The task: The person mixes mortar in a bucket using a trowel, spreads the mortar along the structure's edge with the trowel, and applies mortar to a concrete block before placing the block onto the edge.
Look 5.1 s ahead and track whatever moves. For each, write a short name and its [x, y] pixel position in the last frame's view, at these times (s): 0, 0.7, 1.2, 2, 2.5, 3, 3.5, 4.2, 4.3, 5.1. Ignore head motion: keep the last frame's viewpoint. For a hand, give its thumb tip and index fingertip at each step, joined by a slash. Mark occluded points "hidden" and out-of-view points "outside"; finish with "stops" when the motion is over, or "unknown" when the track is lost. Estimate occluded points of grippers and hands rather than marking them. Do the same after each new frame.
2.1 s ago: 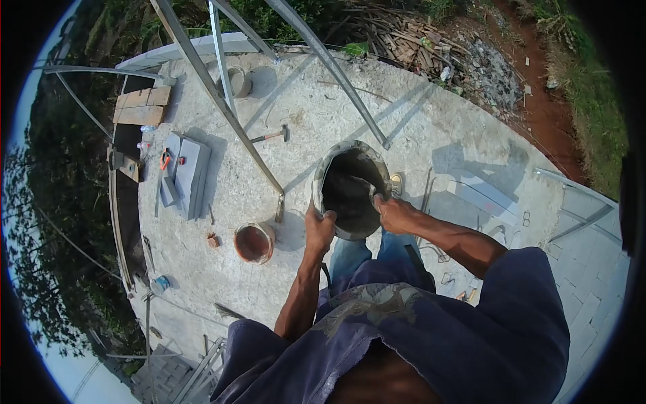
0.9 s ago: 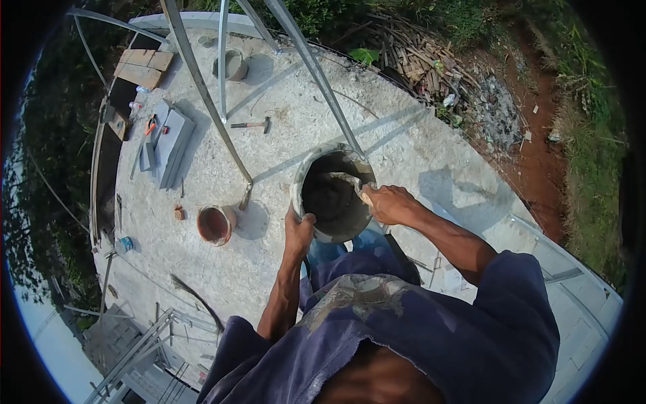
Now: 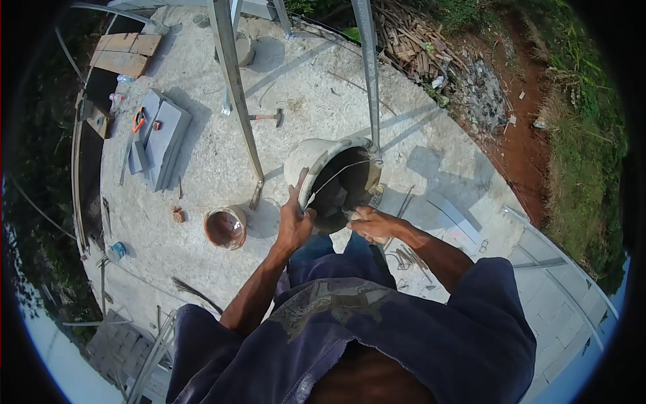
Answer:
mortar-crusted bucket with pale rim: [333, 184] [323, 153] [354, 154] [474, 129] [469, 76] [445, 41] [370, 52] [347, 82] stops
steel trowel with wooden handle: [343, 208] [360, 181] [371, 170] [479, 153] [480, 101] [458, 61] [408, 28] [337, 21] [329, 19] [315, 28]
left hand: [309, 211]/[304, 170] [294, 180]/[290, 142] [327, 184]/[321, 158] [465, 152]/[449, 129] [463, 101]/[445, 78] [449, 58]/[424, 46] [379, 67]/[364, 68] [352, 94]/[346, 97] [350, 97]/[344, 100] [348, 99]/[345, 101]
right hand: [351, 222]/[354, 214] [369, 190]/[375, 185] [384, 202]/[383, 188] [492, 169]/[487, 166] [497, 112]/[493, 112] [472, 69]/[468, 68] [423, 34]/[423, 39] [339, 25]/[338, 26] [330, 25]/[330, 25] [317, 30]/[319, 32]

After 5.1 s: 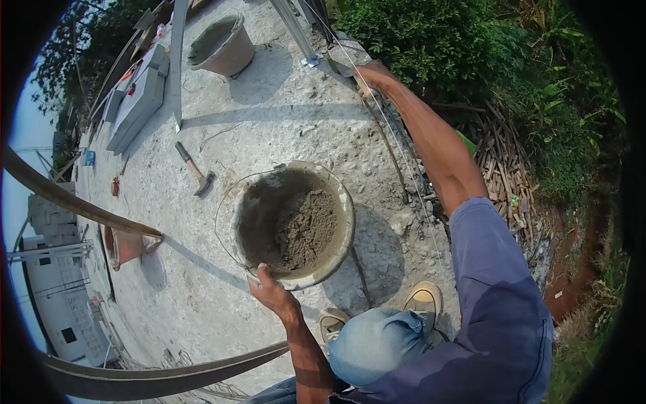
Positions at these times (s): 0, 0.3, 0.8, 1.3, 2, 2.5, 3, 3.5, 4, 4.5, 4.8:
mortar-crusted bucket with pale rim: [293, 225] [293, 227] [293, 227] [301, 235] [310, 261] [289, 243] stops
steel trowel with wooden handle: [353, 65] [354, 63] [356, 71] [432, 79] [331, 282] [365, 280] [414, 91] [410, 83] [395, 112] [403, 78] [430, 159]
left hand: [262, 266]/[263, 259] [263, 269]/[264, 262] [264, 267]/[262, 257] [274, 268]/[263, 247] [280, 271]/[271, 242] [240, 259]/[246, 241] [239, 262]/[242, 244] [238, 262]/[244, 245] [240, 263]/[247, 245] [244, 267]/[253, 248] [251, 267]/[252, 249]
right hand: [354, 70]/[359, 78] [355, 62]/[357, 68] [358, 78]/[360, 82] [446, 126]/[445, 119] [340, 299]/[356, 289] [414, 316]/[398, 306] [417, 107]/[416, 113] [421, 115]/[423, 105] [417, 138]/[413, 129] [403, 110]/[406, 107] [430, 189]/[431, 184]

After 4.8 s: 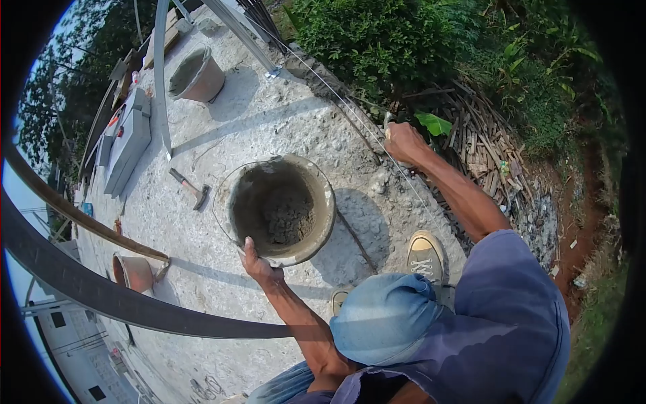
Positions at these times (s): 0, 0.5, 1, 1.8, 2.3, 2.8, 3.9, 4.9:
mortar-crusted bucket with pale rim: [280, 210] [292, 208] [301, 210] [295, 208] [283, 212] [280, 209] [287, 202] [284, 210]
steel trowel with wooden handle: [384, 116] [308, 184] [315, 212] [321, 243] [395, 104] [387, 121] [399, 117] [297, 186]
left hand: [250, 240]/[249, 227] [255, 223]/[256, 210] [267, 217]/[267, 206] [254, 221]/[258, 208] [245, 227]/[247, 214] [241, 228]/[245, 214] [253, 227]/[249, 213] [253, 237]/[243, 215]
right hand: [392, 141]/[392, 138] [346, 201]/[343, 187] [338, 225]/[337, 216] [343, 245]/[338, 253] [429, 120]/[403, 117] [395, 133]/[393, 138] [425, 171]/[423, 156] [331, 202]/[326, 193]

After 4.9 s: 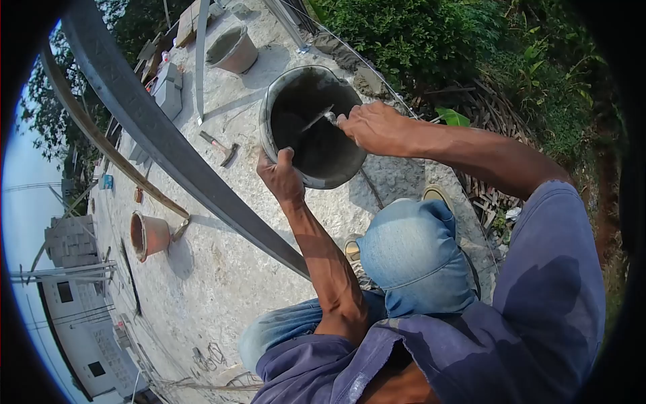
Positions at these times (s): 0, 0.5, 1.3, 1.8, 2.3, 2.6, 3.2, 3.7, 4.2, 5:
mortar-crusted bucket with pale rim: [314, 127] [320, 123] [314, 137] [313, 140] [312, 139] [311, 140] [300, 95] [391, 62] hidden outside
steel trowel with wooden handle: [325, 114] [343, 151] [435, 59] [418, 108] [415, 118] [427, 133] [445, 93] [556, 244] hidden hidden
left hand: [286, 148]/[278, 131] [286, 158]/[275, 131] [279, 159]/[281, 149] [281, 161]/[282, 154] [279, 165]/[285, 153] [282, 167]/[285, 156] [288, 120]/[268, 115] [191, 126]/[212, 107] unknown
right hand: [353, 128]/[349, 123] [352, 150]/[353, 165] [470, 76]/[440, 79] [423, 123]/[423, 127] [427, 122]/[418, 133] [436, 135]/[432, 147] [448, 126]/[453, 124] [540, 263]/[538, 274] unknown

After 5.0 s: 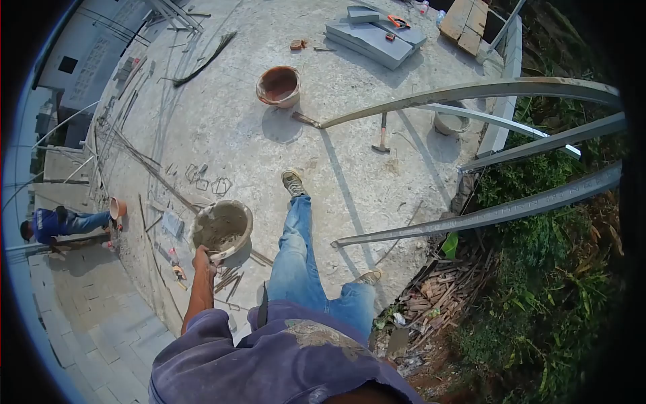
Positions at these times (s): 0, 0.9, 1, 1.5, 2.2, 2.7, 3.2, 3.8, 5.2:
mortar-crusted bucket with pale rim: [222, 231] [241, 100] [243, 88] [244, 60] hidden hidden hidden hidden hidden
steel trowel with wooden handle: hidden [338, 114] [344, 91] [392, 22] outside outside outside outside outside
left hand: [206, 247]/[208, 248] [208, 80]/[211, 85] [212, 65]/[214, 71] [228, 23]/[228, 35] outside outside outside outside outside
right hand: [385, 348]/[382, 353] [320, 129]/[324, 138] [327, 103]/[331, 112] [382, 24]/[385, 31] outside outside outside outside outside

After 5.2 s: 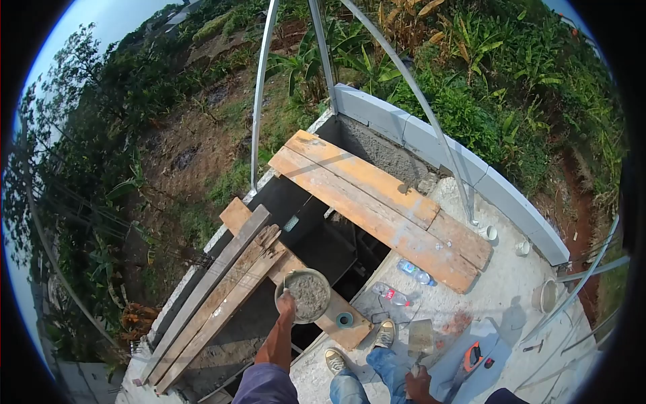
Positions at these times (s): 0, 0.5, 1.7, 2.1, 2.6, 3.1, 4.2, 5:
steel trowel with wooden handle: [419, 349] outside hidden hidden hidden hidden hidden [589, 331]
gray bucket full of wet mortar: [304, 296] [324, 362] outside outside hidden hidden hidden [586, 327]
left hand: [285, 290]/[293, 300] [303, 351]/[306, 355] outside outside unknown
right hand: [408, 373]/[414, 371] outside unknown

